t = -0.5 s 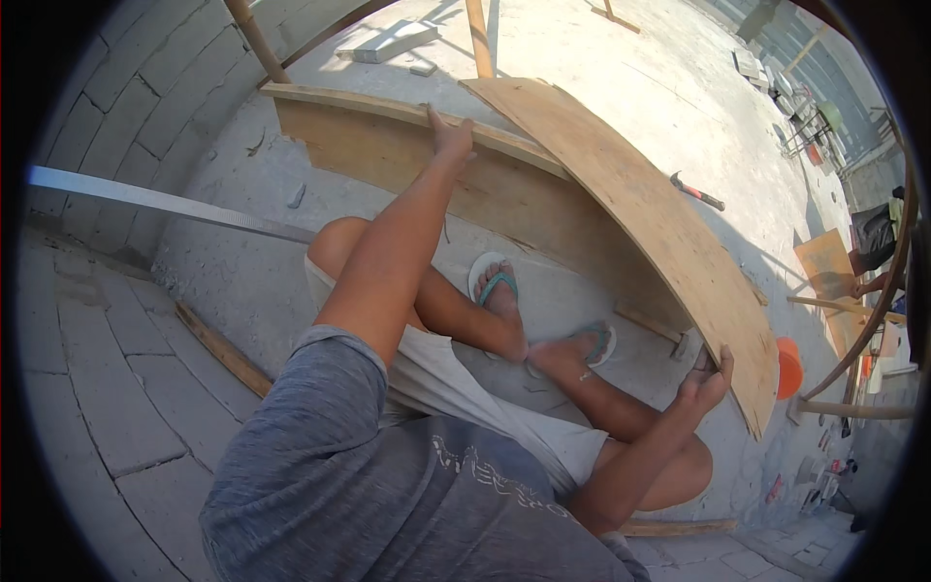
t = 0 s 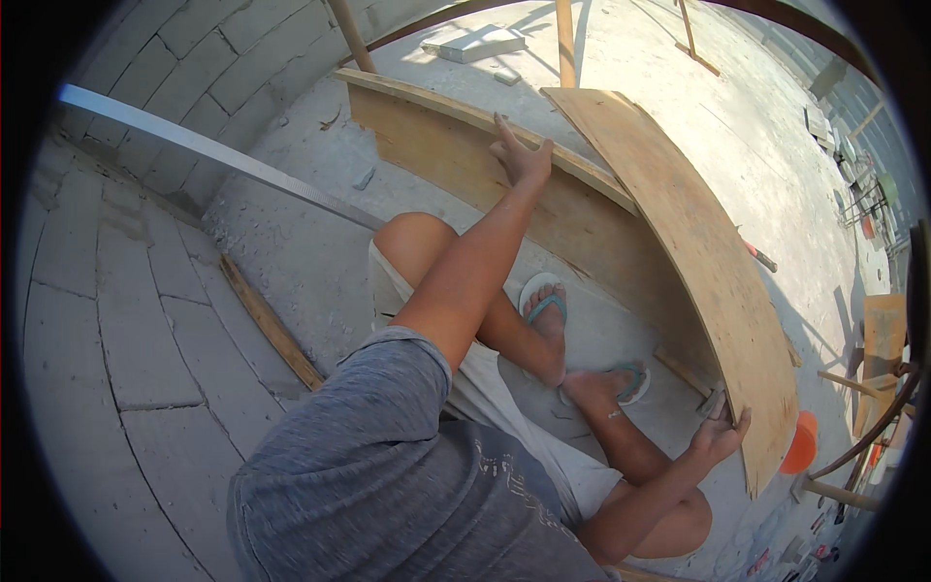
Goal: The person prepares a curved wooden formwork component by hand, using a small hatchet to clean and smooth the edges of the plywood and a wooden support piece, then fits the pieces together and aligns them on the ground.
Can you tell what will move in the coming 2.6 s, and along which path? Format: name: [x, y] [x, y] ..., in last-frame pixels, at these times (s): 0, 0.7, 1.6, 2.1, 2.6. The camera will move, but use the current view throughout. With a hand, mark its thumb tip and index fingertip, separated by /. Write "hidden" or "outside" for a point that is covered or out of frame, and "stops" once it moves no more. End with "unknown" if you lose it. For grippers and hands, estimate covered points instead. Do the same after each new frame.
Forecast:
plain plywood sheet: [708, 250] [698, 230] [740, 328] [780, 383] [849, 394]
plywood panel with wooden edge strip: [560, 208] [569, 226] [565, 214] [655, 281] [655, 281]
left hand: [547, 139]/[490, 113] [561, 143]/[547, 113] [530, 128]/[521, 111] [662, 267]/[698, 197] [781, 307]/[787, 294]
right hand: [749, 402]/[745, 389] [765, 414]/[759, 395] [744, 433]/[748, 412] [769, 495]/[776, 470] [849, 408]/[861, 407]

